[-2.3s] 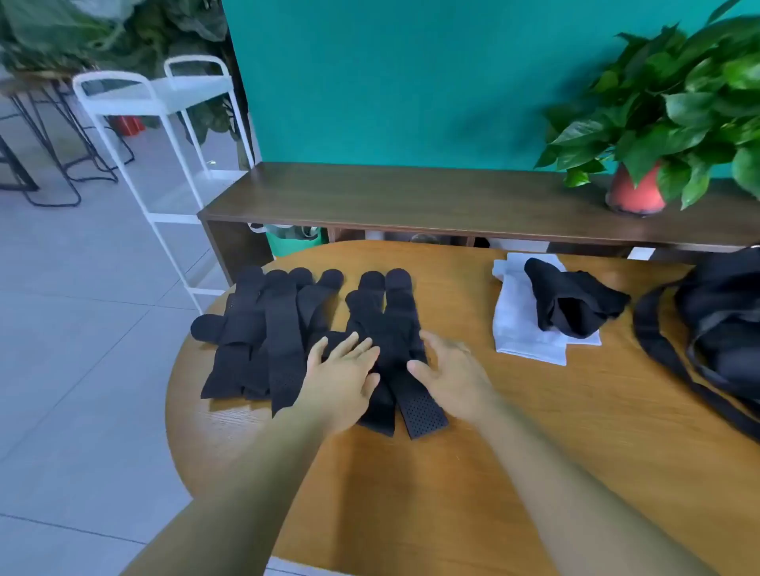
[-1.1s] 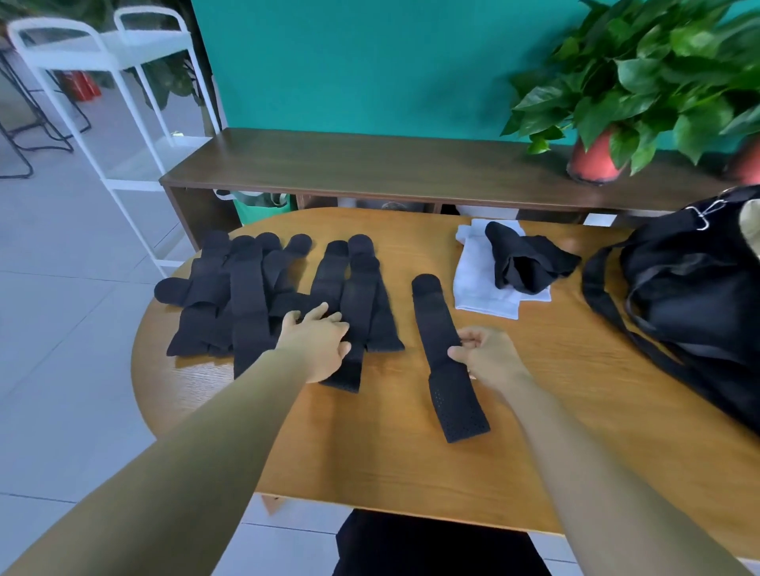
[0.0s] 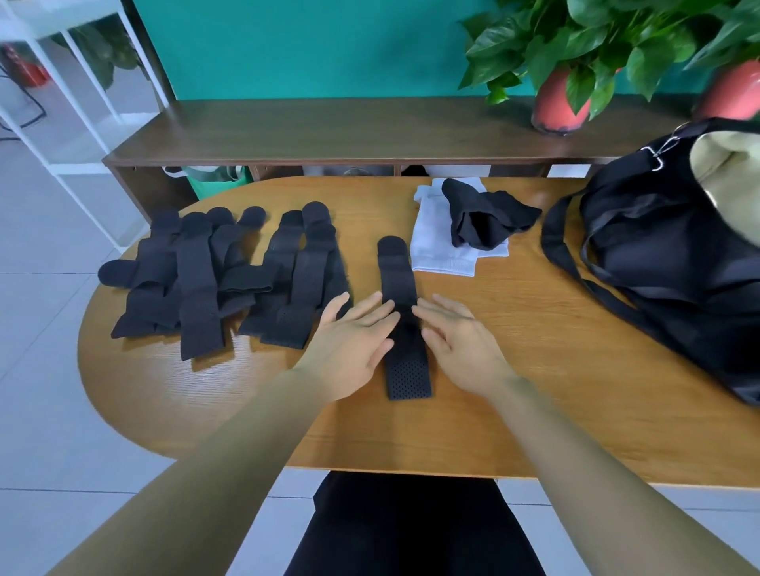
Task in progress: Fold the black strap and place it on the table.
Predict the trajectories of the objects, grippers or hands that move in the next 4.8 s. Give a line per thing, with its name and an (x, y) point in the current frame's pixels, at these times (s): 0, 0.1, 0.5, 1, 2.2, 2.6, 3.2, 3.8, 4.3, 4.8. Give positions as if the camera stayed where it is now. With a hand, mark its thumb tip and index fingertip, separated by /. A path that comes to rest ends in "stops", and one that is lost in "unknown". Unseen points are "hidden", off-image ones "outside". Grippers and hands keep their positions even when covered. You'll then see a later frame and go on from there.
black strap with rounded end: (401, 317) (403, 318) (402, 326) (400, 355) (404, 349) (406, 348) (406, 350) (406, 343) (406, 327) (411, 328)
left hand: (389, 334)/(398, 310) (385, 349)/(397, 329) (395, 393)/(408, 360) (414, 483)/(410, 403) (389, 382)/(380, 394) (397, 383)/(387, 362) (388, 427)/(393, 395) (395, 385)/(395, 378) (391, 353)/(378, 372) (397, 355)/(386, 348)
right hand: (427, 328)/(412, 301) (441, 346)/(419, 314) (441, 389)/(414, 359) (413, 471)/(414, 401) (413, 384)/(423, 396) (413, 383)/(423, 372) (419, 422)/(418, 404) (424, 388)/(418, 374) (423, 353)/(430, 366) (418, 350)/(425, 362)

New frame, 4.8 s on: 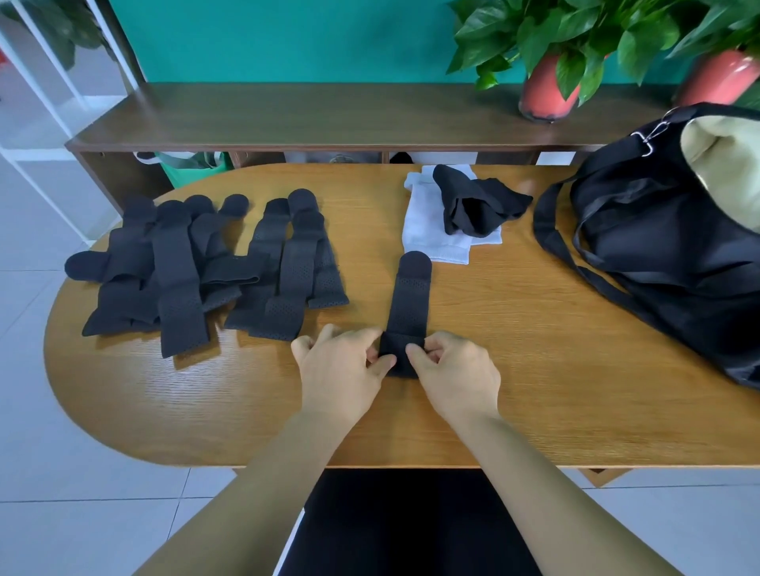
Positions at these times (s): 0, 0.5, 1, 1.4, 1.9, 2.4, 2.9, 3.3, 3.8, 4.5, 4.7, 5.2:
black strap with rounded end: (407, 317) (412, 323) (415, 331) (419, 322) (418, 320) (419, 319) (419, 318) (419, 325) (417, 317) stops
left hand: (394, 345)/(382, 339) (395, 360)/(386, 330) (406, 384)/(403, 362) (402, 351)/(403, 342) (403, 332)/(395, 346) (405, 328)/(394, 338) (400, 356)/(413, 326) (401, 353)/(414, 331) (403, 321)/(394, 339) (407, 315)/(390, 312) (407, 317)/(396, 306) (392, 335)/(408, 306)
right hand: (416, 339)/(422, 352) (420, 346)/(420, 338) (433, 397)/(420, 353) (433, 352)/(436, 360) (433, 339)/(440, 344) (434, 336)/(443, 351) (435, 351)/(429, 332) (440, 354)/(427, 335) (435, 320)/(434, 325) (433, 316)/(441, 312) (432, 316)/(438, 313) (427, 362)/(420, 337)

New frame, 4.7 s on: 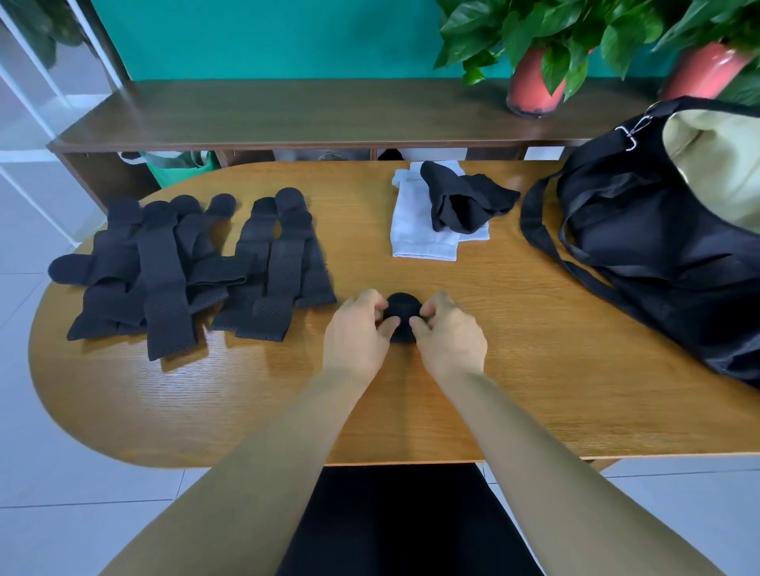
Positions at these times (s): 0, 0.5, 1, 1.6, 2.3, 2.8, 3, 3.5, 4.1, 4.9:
black strap with rounded end: (403, 317) (401, 315) (467, 304) (564, 289) (571, 291) (580, 294) stops
black strap with rounded end: (284, 272) (284, 272) (284, 272) (284, 272) (284, 272) (284, 272) (284, 272) (286, 253) (391, 291) (390, 310)
left hand: (395, 314)/(384, 303) (381, 332)/(397, 303) (444, 317)/(466, 293) (532, 315)/(569, 284) (484, 310)/(535, 280) (272, 278)/(310, 231) (217, 285)/(250, 238) (218, 288)/(243, 251) (325, 306)/(353, 282) (392, 388)/(403, 338)
right hand: (420, 313)/(427, 310) (416, 359)/(408, 334) (480, 315)/(470, 302) (582, 311)/(572, 305) (591, 323)/(580, 308) (389, 311)/(374, 287) (292, 336)/(280, 279) (305, 300)/(291, 281) (437, 376)/(409, 339) (420, 381)/(415, 363)

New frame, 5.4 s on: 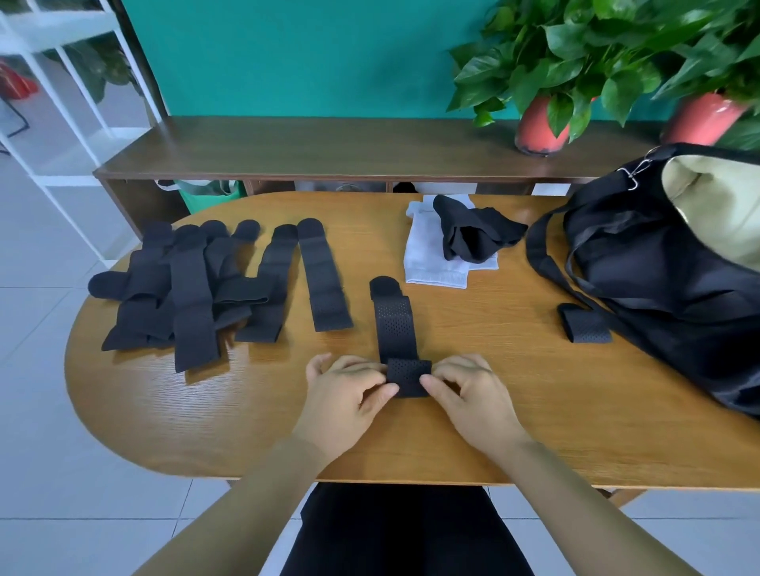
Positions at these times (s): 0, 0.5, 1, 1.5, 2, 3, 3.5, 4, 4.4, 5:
black strap with rounded end: (398, 340) (397, 337) (400, 336) (400, 337) (392, 355) (393, 331) (394, 332) (395, 331) (395, 339) (391, 332)
left hand: (396, 384)/(384, 400) (390, 382)/(391, 352) (393, 384)/(395, 364) (395, 391)/(399, 362) (385, 423)/(387, 396) (383, 352)/(375, 326) (381, 350)/(376, 332) (376, 386)/(380, 342) (379, 386)/(388, 369) (374, 352)/(364, 378)
right hand: (422, 378)/(428, 392) (413, 360)/(424, 375) (416, 363)/(428, 378) (421, 397)/(414, 365) (408, 417)/(407, 416) (406, 353)/(409, 358) (406, 357)/(413, 342) (398, 369)/(401, 349) (417, 384)/(406, 360) (410, 350)/(418, 371)

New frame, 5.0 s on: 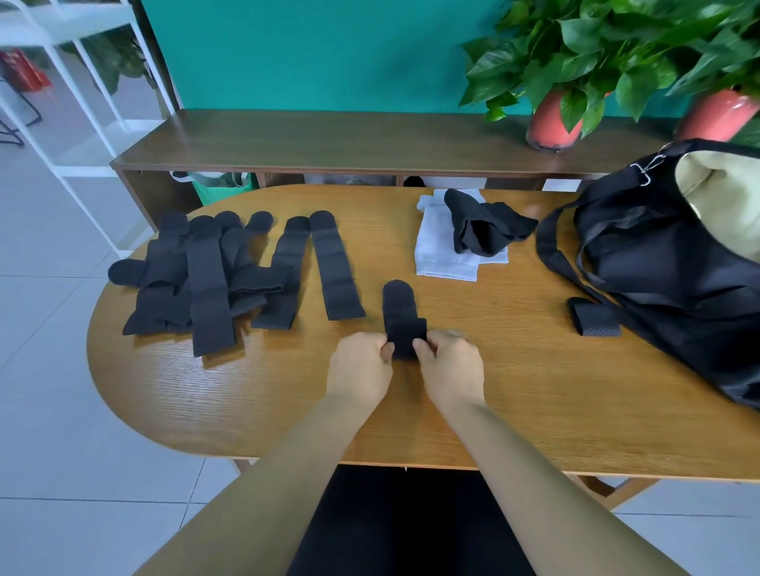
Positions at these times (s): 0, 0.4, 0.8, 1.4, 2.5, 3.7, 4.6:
black strap with rounded end: (403, 323) (406, 318) (403, 317) (407, 333) (409, 337) (549, 318) (552, 314)
left hand: (386, 341)/(377, 365) (387, 336)/(381, 361) (390, 335)/(389, 318) (401, 372)/(406, 334) (395, 339)/(386, 350) (522, 337)/(534, 314) (373, 308)/(398, 273)
right hand: (421, 340)/(429, 361) (419, 332)/(424, 332) (417, 331)/(424, 326) (433, 368)/(418, 340) (415, 338)/(428, 324) (555, 351)/(557, 338) (474, 325)/(465, 299)

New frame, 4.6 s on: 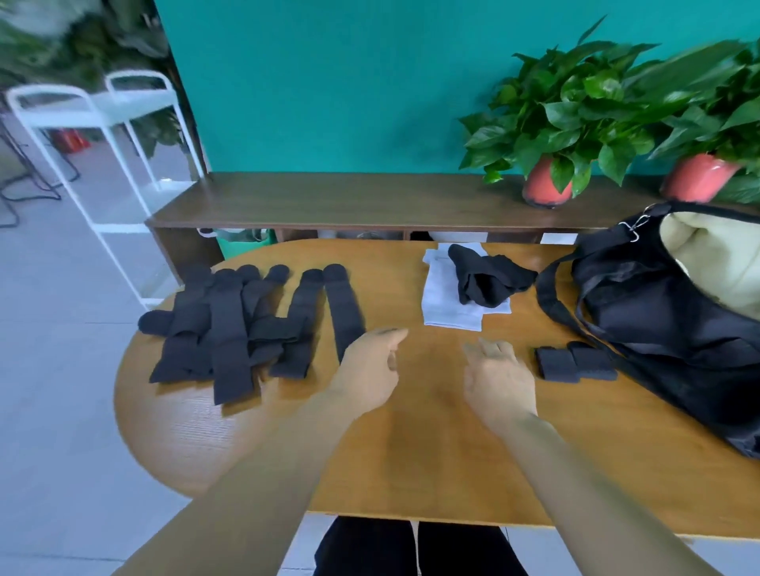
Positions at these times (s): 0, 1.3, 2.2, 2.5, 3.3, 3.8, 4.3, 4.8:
black strap with rounded end: (344, 311) (409, 364) (412, 360) (405, 361) (407, 362) (414, 362) stops
left hand: (382, 357)/(404, 324) (393, 436)/(412, 398) (402, 389)/(401, 390) (404, 391)/(390, 379) (414, 414)/(412, 390) (396, 395)/(396, 395) (395, 386)/(389, 400) (394, 391)/(406, 373)
right hand: (478, 374)/(468, 348) (428, 430)/(416, 410) (431, 389)/(432, 404) (428, 385)/(432, 396) (433, 433)/(421, 406) (427, 388)/(424, 388) (421, 375)/(428, 367) (423, 385)/(427, 379)

